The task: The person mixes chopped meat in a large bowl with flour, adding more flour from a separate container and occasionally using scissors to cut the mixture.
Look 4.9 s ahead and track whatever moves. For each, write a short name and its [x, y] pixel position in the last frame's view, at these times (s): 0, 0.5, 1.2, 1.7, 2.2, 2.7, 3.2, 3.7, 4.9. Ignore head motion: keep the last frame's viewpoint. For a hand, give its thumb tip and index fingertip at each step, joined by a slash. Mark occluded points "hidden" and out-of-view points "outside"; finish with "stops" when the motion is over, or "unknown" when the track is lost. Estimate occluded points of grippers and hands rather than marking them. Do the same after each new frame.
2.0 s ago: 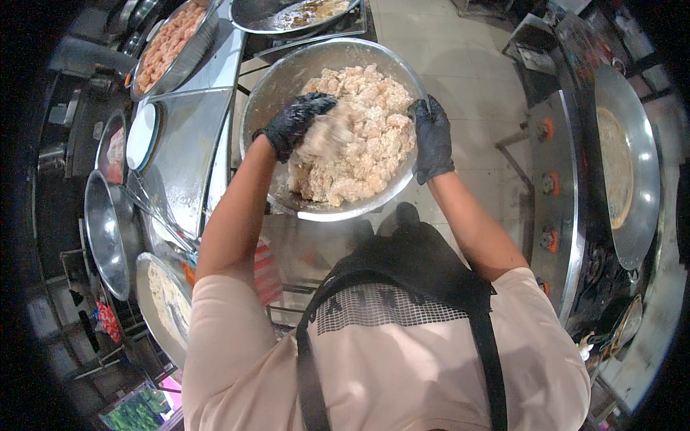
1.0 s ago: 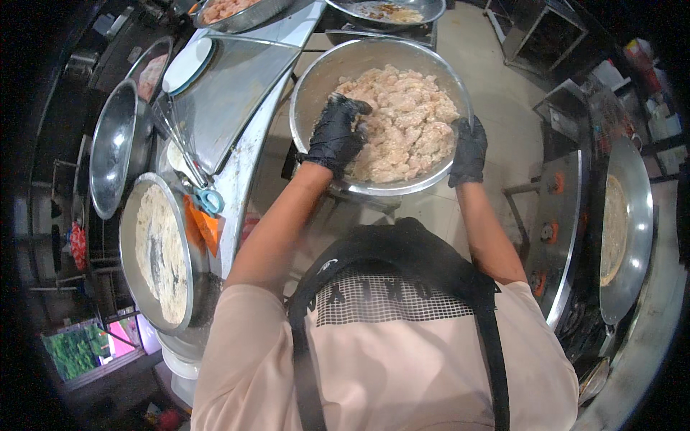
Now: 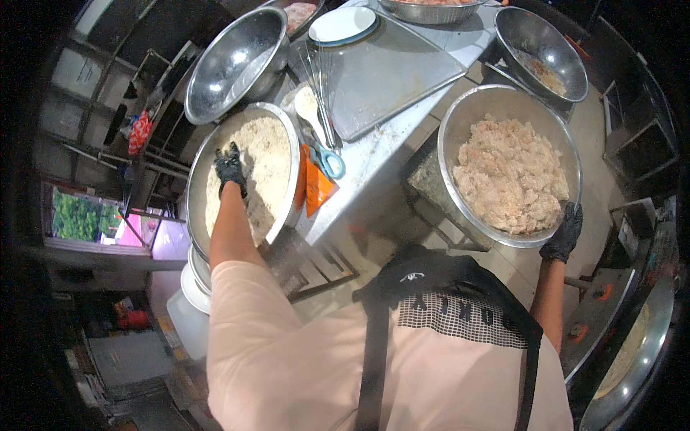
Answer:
left hand: [236, 145]/[220, 149] [283, 154]/[271, 131] [233, 139]/[241, 133] [474, 100]/[478, 91] [517, 98]/[512, 100] [503, 124]/[494, 120] [496, 205]/[518, 175] [507, 130]/[504, 120] [489, 175]/[507, 149]

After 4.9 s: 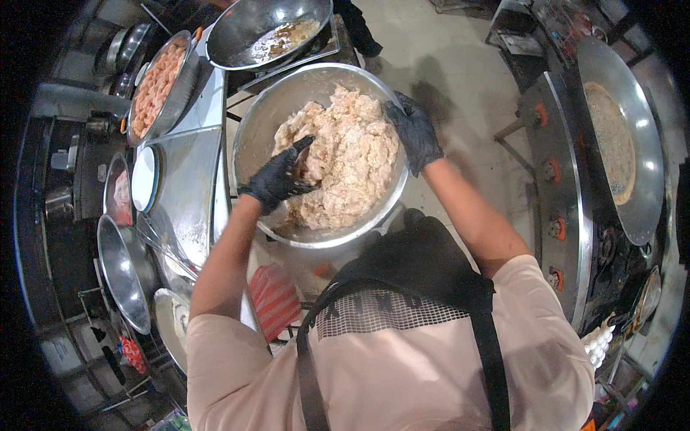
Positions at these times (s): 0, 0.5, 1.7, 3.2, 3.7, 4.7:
left hand: [310, 180]/[306, 140] [321, 105]/[321, 107] [328, 183]/[331, 155] [338, 152]/[340, 122] [278, 132]/[277, 120] [339, 140]/[324, 119]
right hand: [388, 108]/[387, 97] [395, 147]/[409, 119] [387, 127]/[390, 106] [381, 121]/[380, 102] [379, 120]/[381, 103] [383, 124]/[383, 115]

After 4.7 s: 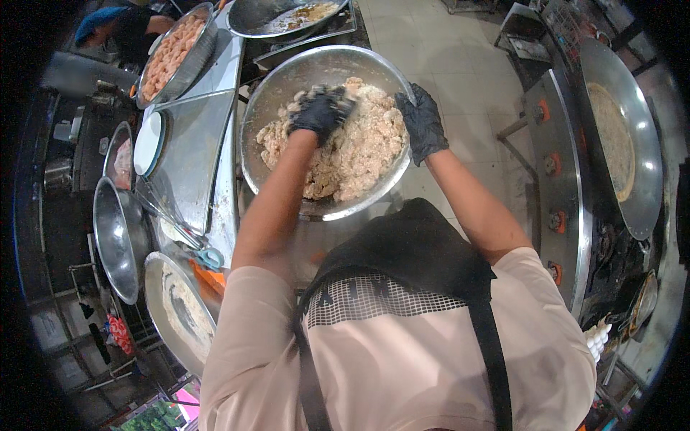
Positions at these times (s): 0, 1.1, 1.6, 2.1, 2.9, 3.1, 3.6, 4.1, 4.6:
blue-handled scissors: [204, 255] [204, 255] [204, 255] [204, 255] [204, 255] [204, 255] [209, 249] [217, 241] [229, 228]
left hand: [352, 110]/[340, 91] [328, 107]/[331, 93] [316, 104]/[316, 79] [318, 102]/[322, 89] [322, 156]/[325, 143] [330, 166]/[331, 152] [342, 174]/[333, 154] [337, 182]/[332, 161] [291, 151]/[299, 142]
right hand: [397, 97]/[397, 91] [396, 97]/[396, 92] [397, 96]/[398, 91] [397, 96]/[396, 92] [407, 84]/[411, 67] [345, 105]/[333, 86] [211, 264]/[210, 258] [220, 256]/[220, 245] [246, 233]/[224, 196]

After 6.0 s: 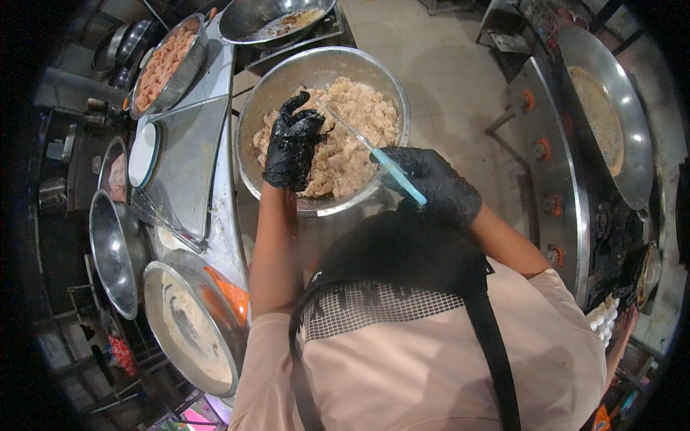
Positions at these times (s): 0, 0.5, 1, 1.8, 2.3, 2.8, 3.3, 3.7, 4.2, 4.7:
blue-handled scissors: [377, 154] [417, 123] [414, 109] [409, 105] stops
left hand: [314, 121]/[307, 99] [358, 175]/[361, 156] [370, 144]/[367, 109] [298, 93]/[300, 80] [333, 105]/[336, 82] [324, 145]/[335, 117] [285, 99]/[286, 88] [276, 106]/[276, 89] [271, 101]/[276, 85] [263, 126]/[264, 113]
right hand: [386, 181]/[376, 159] [420, 149]/[409, 130] [397, 134]/[405, 111] [391, 134]/[405, 107] stops

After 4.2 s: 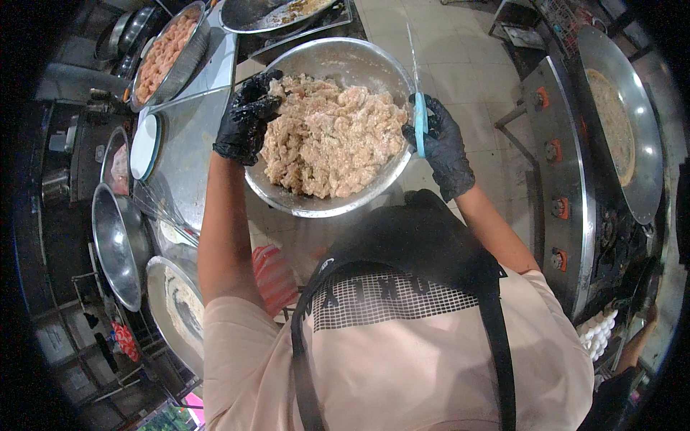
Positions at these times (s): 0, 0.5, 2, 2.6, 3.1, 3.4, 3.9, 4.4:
left hand: [274, 94]/[280, 77] [267, 118]/[269, 105] [358, 82]/[364, 77] [325, 111]/[331, 99] [306, 83]/[304, 70] [283, 82]/[289, 73] [345, 85]/[346, 74] [329, 92]/[336, 77]

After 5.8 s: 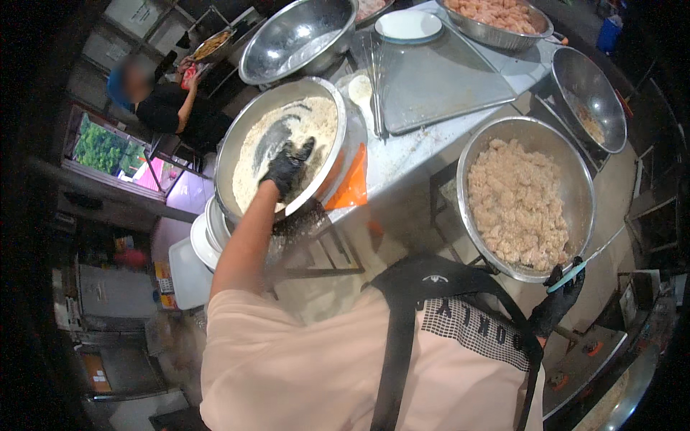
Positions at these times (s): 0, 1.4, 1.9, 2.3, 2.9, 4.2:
left hand: [306, 149]/[298, 139] [564, 153]/[562, 150] [548, 132]/[544, 131] [547, 145]/[546, 149] [526, 251]/[553, 231] [511, 148]/[507, 148]

